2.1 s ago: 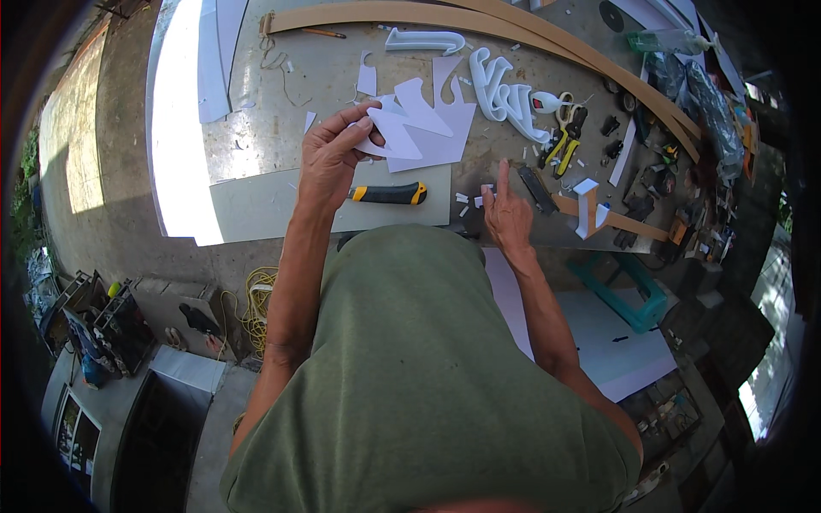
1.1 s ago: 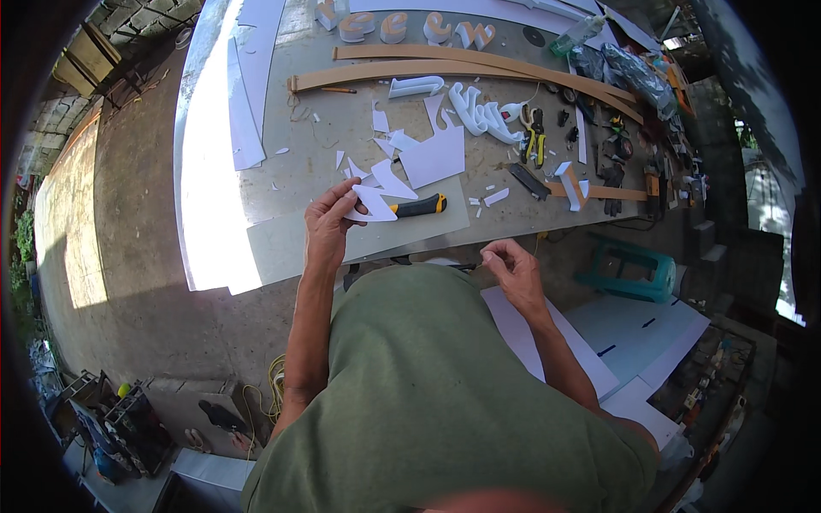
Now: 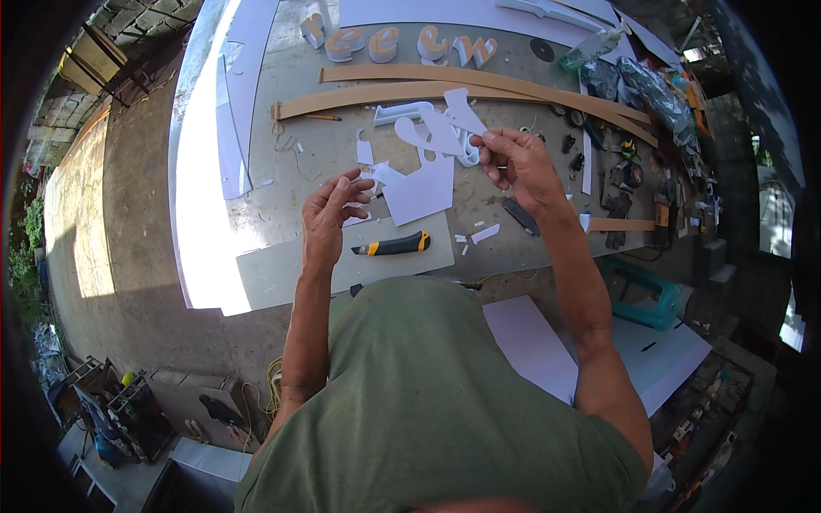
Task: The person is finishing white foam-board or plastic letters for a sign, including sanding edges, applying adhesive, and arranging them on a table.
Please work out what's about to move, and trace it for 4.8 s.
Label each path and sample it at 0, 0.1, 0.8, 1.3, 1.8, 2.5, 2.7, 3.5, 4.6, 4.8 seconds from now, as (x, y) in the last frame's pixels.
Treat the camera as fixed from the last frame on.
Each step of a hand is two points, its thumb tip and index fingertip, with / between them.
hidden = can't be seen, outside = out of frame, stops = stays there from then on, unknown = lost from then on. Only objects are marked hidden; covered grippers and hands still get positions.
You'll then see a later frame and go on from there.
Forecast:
flat white W cutout: (439, 130) (478, 73) (480, 53) (510, 47) (487, 49) stops
flat white e cutout: (435, 60) (435, 60) (435, 60) (435, 60) (435, 60) (435, 60) (435, 60) (433, 52) (422, 28) (422, 28)
left hand: (347, 184)/(355, 172) (340, 182)/(346, 174) (321, 224)/(323, 222) (324, 223)/(325, 221) (310, 230)/(312, 224) (273, 281)/(264, 280) (275, 278)/(262, 277) (274, 279)/(260, 276) (273, 275)/(260, 272) (285, 213)/(277, 206)
right hand: (486, 136)/(474, 144) (521, 88)/(508, 93) (500, 65)/(492, 68) (524, 61)/(519, 62) (483, 68)/(490, 68) (466, 65)/(462, 64) (453, 62)/(452, 59) (425, 64)/(438, 61) (394, 57)/(388, 49) (397, 54)/(389, 52)

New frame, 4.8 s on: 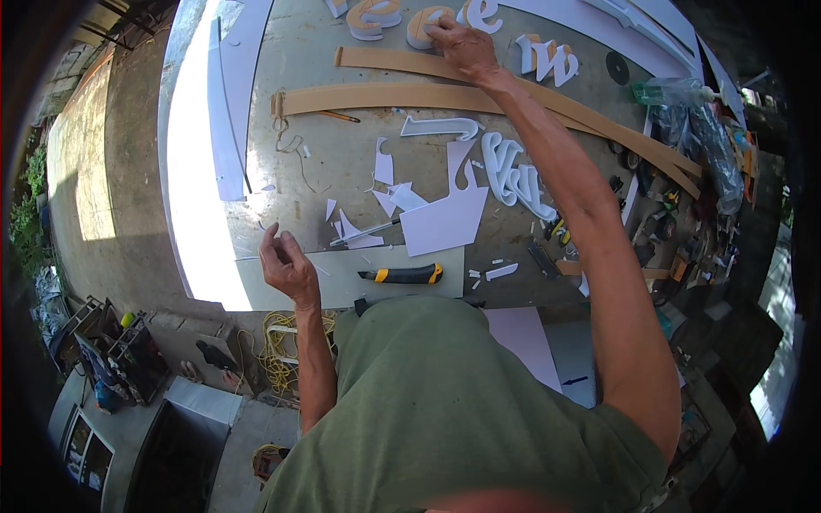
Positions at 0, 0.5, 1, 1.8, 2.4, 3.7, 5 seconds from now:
tan-topped 3D letter e: (427, 26) (460, 1) (453, 6) (426, 25) stops
tan-topped 3D letter r: outside outside outside outside outside outside (297, 2)
flat white e cutout: (422, 44) (424, 26) (418, 32) (425, 18) stops
flat white e cutout: (368, 33) (368, 33) (368, 33) (364, 35) (361, 36) (321, 25) (370, 15)
left hand: (285, 235)/(277, 226) (417, 35)/(406, 29) (406, 47)/(396, 43) (405, 11)/(398, 8) (363, 49)/(336, 19) (313, 34)/(303, 34) (305, 14)/(290, 30)
right hand: (440, 37)/(429, 31) (475, 19)/(464, 10) (477, 25)/(463, 19) (513, 36)/(503, 26) (406, 14)/(402, 8) outside outside

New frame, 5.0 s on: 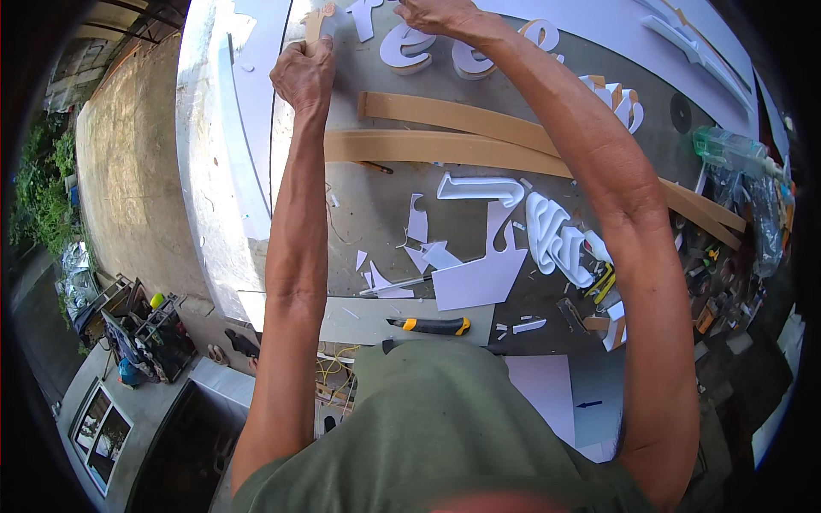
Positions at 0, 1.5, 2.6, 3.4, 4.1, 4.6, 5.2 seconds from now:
tan-topped 3D letter r: (317, 23) (363, 34) stops
left hand: (329, 34)/(314, 50) (336, 85)/(316, 69) outside outside outside outside outside
right hand: (406, 5)/(402, 3) outside (467, 358)/(474, 356) (440, 364)/(439, 360) (430, 361)/(434, 357) (453, 348)/(455, 341) (483, 317)/(478, 313)

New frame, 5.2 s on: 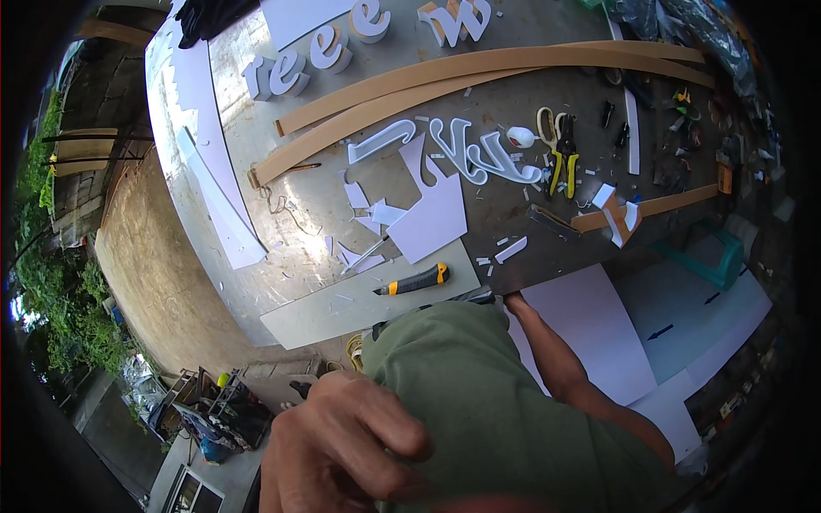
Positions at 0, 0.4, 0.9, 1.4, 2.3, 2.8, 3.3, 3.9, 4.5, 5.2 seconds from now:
long white hooked 3D letter: (381, 140) (381, 140) (381, 140) (381, 140) (381, 140) (381, 140) (388, 140) (358, 190) (307, 319) (296, 331)
large white 3D letter W: (480, 154) (480, 154) (480, 154) (480, 154) (480, 154) (480, 154) (477, 153) (464, 146) (372, 190) (353, 188)
left hand: outside (361, 444)/(403, 374) (366, 290)/(375, 294) (341, 313)/(350, 317) (348, 301)/(355, 303) (362, 204)/(343, 182) (380, 163)/(360, 130) (369, 217)/(353, 210) (322, 328)/(314, 323) (302, 335)/(309, 333)
right hand: (495, 273)/(492, 272) (500, 276)/(496, 275) (502, 274)/(498, 274) (505, 277)/(503, 278) (500, 270)/(500, 269) (477, 182)/(490, 157) (467, 180)/(481, 152) (466, 171)/(487, 161) (398, 204)/(410, 175) (378, 201)/(389, 178)

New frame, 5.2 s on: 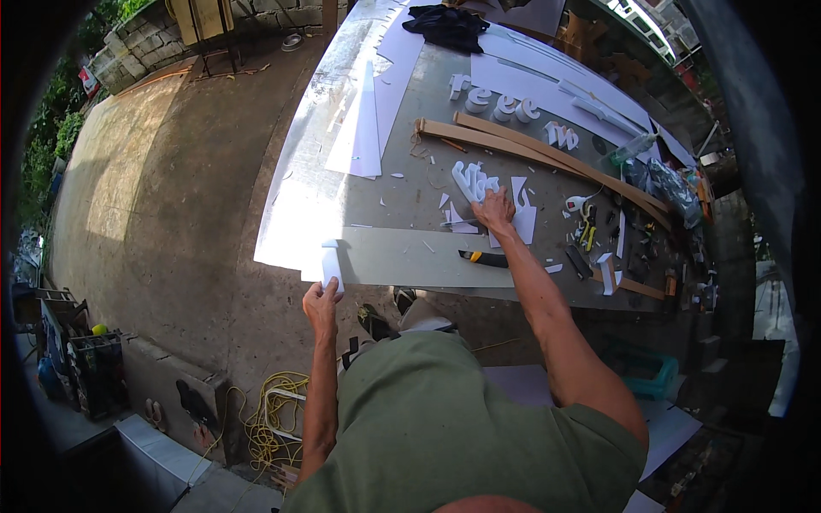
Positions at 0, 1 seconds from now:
long white hooked 3D letter: (331, 268) (398, 212)
left hand: (332, 278)/(334, 285) (387, 242)/(380, 226)
right hand: (474, 205)/(487, 197) (391, 222)/(397, 217)

